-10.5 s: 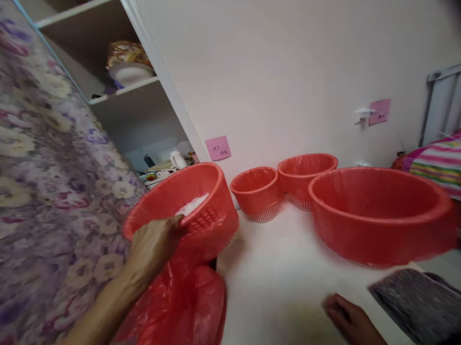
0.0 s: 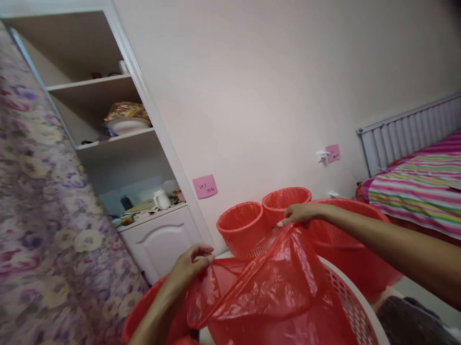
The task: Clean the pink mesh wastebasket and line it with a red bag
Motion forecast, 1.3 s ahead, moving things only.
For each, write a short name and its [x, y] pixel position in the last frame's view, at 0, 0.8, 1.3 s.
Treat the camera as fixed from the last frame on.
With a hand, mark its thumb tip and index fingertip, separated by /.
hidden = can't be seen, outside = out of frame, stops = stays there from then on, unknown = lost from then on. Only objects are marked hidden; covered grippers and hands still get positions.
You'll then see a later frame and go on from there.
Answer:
red plastic bag: [272, 294] [263, 287] [274, 288]
left hand: [215, 255]/[212, 251] [184, 271]/[185, 258] [212, 316]/[210, 268]
right hand: [283, 230]/[293, 227] [300, 206]/[295, 204] [300, 237]/[285, 219]

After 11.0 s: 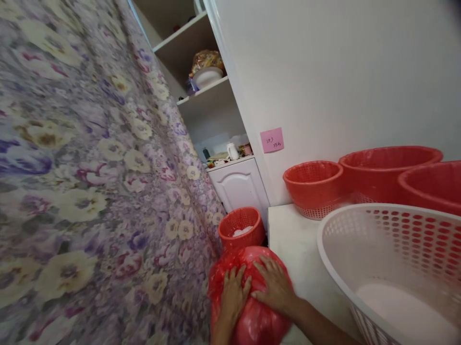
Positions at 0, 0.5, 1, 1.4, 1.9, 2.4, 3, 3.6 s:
red plastic bag: [250, 292] [251, 298] [250, 297] [246, 291] [251, 294] [251, 293] [257, 293] [259, 298]
left hand: [248, 279]/[245, 265] [250, 279]/[245, 266] [249, 281]/[245, 268] [250, 275]/[243, 257] [258, 281]/[246, 259] [259, 276]/[247, 255] [264, 278]/[251, 253] [270, 276]/[257, 254]
right hand: [255, 296]/[255, 265] [261, 296]/[261, 268] [262, 298]/[261, 270] [266, 294]/[267, 266] [281, 294]/[282, 268] [290, 291]/[287, 268] [315, 314]/[309, 296] outside/[332, 338]

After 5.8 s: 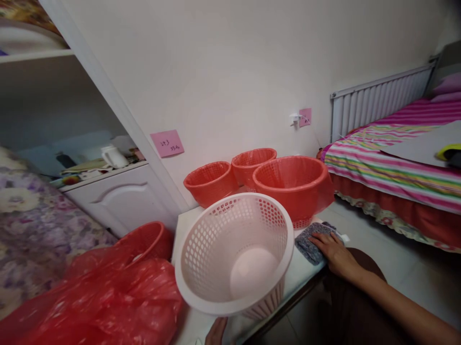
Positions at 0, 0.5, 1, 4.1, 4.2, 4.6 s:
pink mesh wastebasket: [238, 256] [238, 256] [238, 256] hidden [238, 289] [216, 299]
gray cleaning cloth: [314, 242] [313, 237] [331, 262] hidden [302, 283] [266, 307]
right hand: [332, 258]/[310, 241] [326, 245]/[316, 235] [337, 247]/[331, 245] unknown

